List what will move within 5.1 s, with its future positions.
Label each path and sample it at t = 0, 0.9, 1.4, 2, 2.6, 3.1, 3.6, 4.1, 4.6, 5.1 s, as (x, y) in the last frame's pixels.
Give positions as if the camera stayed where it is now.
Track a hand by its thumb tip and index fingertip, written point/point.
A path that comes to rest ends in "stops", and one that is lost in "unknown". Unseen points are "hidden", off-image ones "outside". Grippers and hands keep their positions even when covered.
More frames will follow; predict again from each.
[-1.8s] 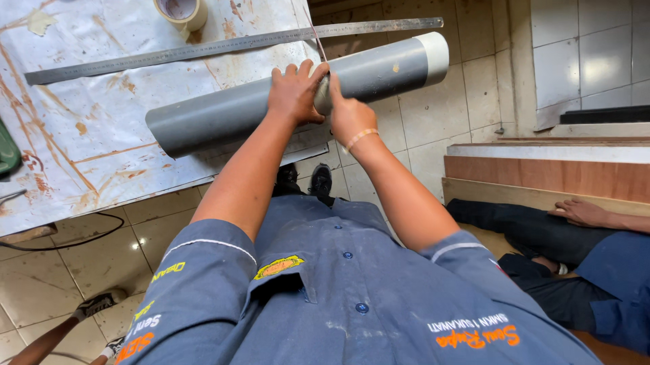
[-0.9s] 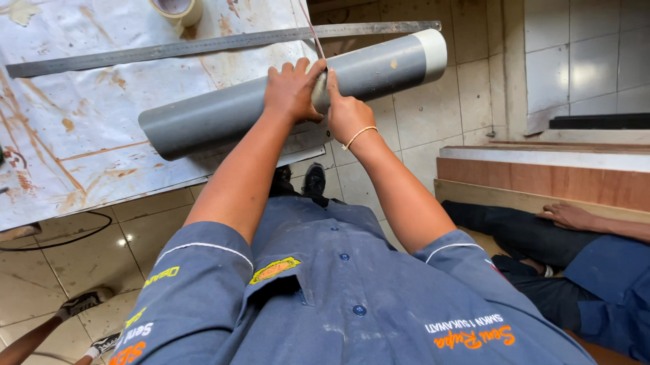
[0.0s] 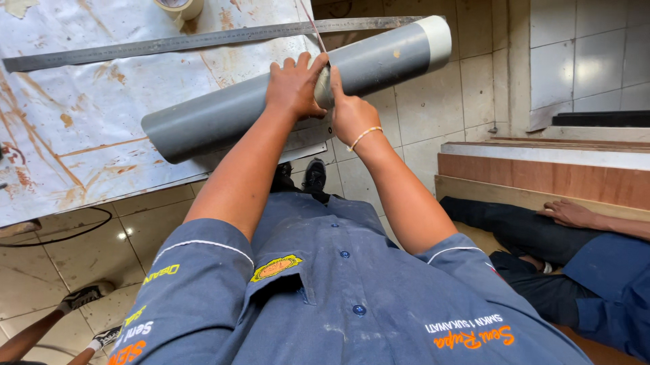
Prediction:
orange hacksaw blade: (321, 44) (324, 45) (331, 64) (324, 46) (331, 63) (332, 67) (332, 71) (323, 49) (320, 39) (324, 54)
right hand: (339, 110)/(333, 70) (343, 105)/(334, 66) (353, 131)/(343, 91) (339, 110)/(333, 69) (351, 128)/(341, 88) (355, 133)/(343, 95) (352, 135)/(341, 98) (343, 114)/(335, 76) (339, 101)/(332, 67) (344, 116)/(336, 81)

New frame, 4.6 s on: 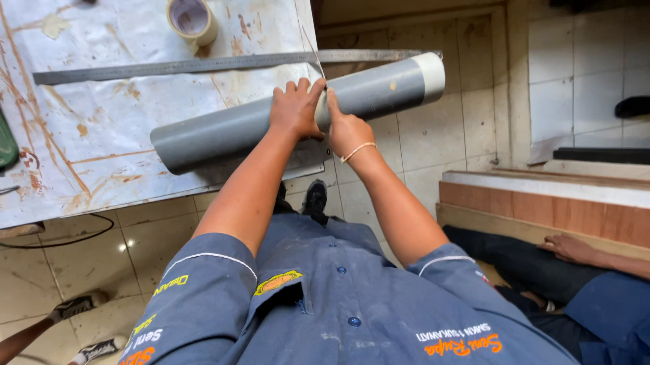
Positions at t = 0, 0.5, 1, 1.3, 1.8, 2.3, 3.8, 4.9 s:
gray PVC pipe with tape bands: (300, 114) (298, 115) (300, 115) (311, 136) stops
orange hacksaw blade: (320, 67) (323, 81) (329, 87) (333, 100) (331, 102) (332, 107) (332, 101) (330, 97)
left hand: (322, 139)/(321, 86) (321, 140)/(322, 86) (320, 139)/(324, 86) (329, 158)/(328, 111) (328, 160)/(330, 113) stops
right hand: (335, 124)/(330, 92) (339, 138)/(333, 105) (347, 143)/(340, 110) (350, 159)/(344, 127) (346, 157)/(341, 126) (347, 164)/(342, 131) (344, 156)/(340, 126) (342, 149)/(337, 119)

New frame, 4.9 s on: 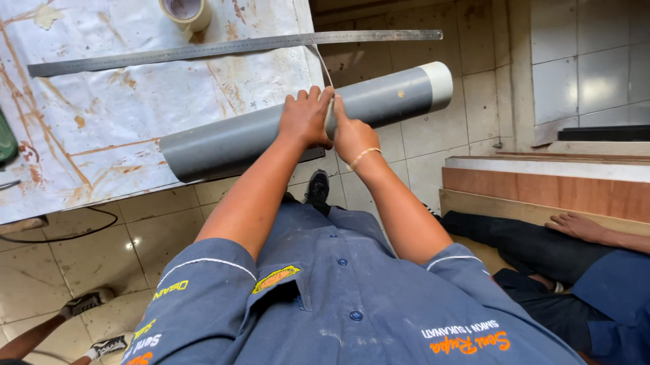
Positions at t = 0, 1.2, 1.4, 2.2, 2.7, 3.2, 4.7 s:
orange hacksaw blade: (328, 76) (334, 103) (334, 93) (336, 99) (336, 92) (337, 94) (337, 85)
right hand: (342, 130)/(337, 99) (355, 171)/(346, 135) (353, 157)/(346, 122) (353, 167)/(346, 130) (352, 147)/(351, 119) (355, 141)/(361, 157) (352, 128)/(357, 143)

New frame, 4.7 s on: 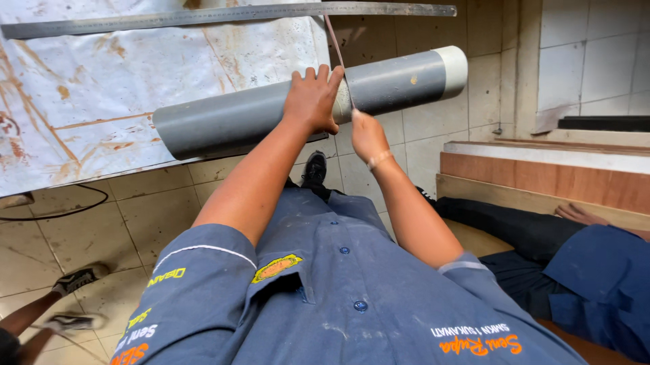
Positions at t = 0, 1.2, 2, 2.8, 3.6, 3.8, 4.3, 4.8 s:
gray PVC pipe with tape bands: (313, 102) (313, 98) (312, 102) (310, 104) (313, 101) (310, 100) (309, 91) (300, 83)
orange hacksaw blade: (342, 66) (344, 77) (344, 81) (347, 65) (346, 68) (370, 46) (342, 60) (438, 53)
left hand: (336, 132)/(338, 72) (336, 127)/(335, 67) (337, 130)/(331, 71) (331, 133)/(344, 77) (320, 125)/(341, 75) (320, 107)/(344, 78) (324, 122)/(321, 62) (317, 114)/(319, 55)
right hand: (357, 112)/(361, 129) (364, 149)/(354, 114) (363, 154)/(354, 117) (363, 133)/(353, 93) (365, 111)/(358, 100) (378, 86)/(371, 61) (342, 98)/(342, 104) (407, 64)/(397, 61)

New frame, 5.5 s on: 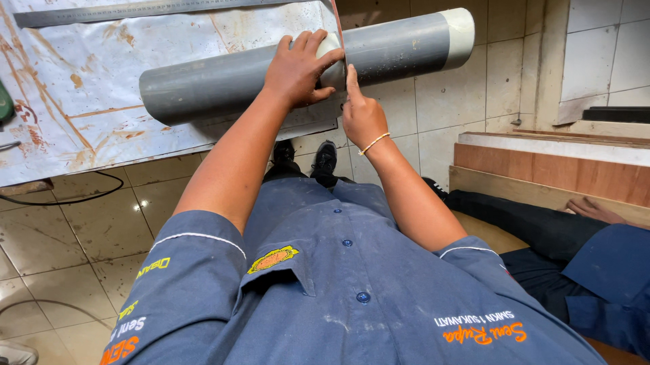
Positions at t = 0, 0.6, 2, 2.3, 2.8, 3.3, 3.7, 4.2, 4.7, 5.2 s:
orange hacksaw blade: (341, 39) (343, 39) (336, 31) (336, 17) (337, 37) (336, 49) (335, 41) (338, 40) (338, 16) (334, 14)
left hand: (329, 92)/(339, 55) (328, 89)/(341, 47) (326, 89)/(336, 42) (329, 90)/(340, 44) (327, 90)/(338, 41) stops
right hand: (352, 104)/(351, 66) (353, 107)/(352, 69) (348, 103)/(348, 63) (345, 84)/(347, 45) (350, 111)/(350, 72) (347, 124)/(344, 86) (347, 118)/(345, 78) (350, 113)/(349, 75) (349, 89)/(350, 50) (346, 82)/(347, 42)

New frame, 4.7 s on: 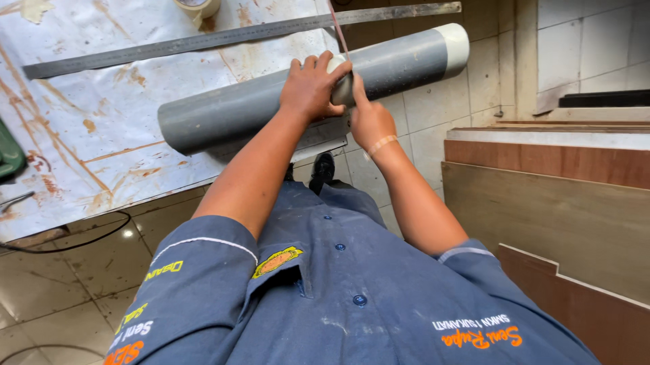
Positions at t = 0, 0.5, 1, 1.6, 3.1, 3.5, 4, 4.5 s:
orange hacksaw blade: (344, 47) (339, 45) (347, 53) (348, 65) (340, 42) (342, 49) (343, 61) (339, 41)
right hand: (359, 112)/(356, 75) (355, 105)/(353, 68) (361, 119)/(360, 82) (364, 132)/(361, 97) (355, 111)/(350, 74) (357, 116)/(350, 79) (360, 129)/(353, 93) (354, 108)/(348, 73)

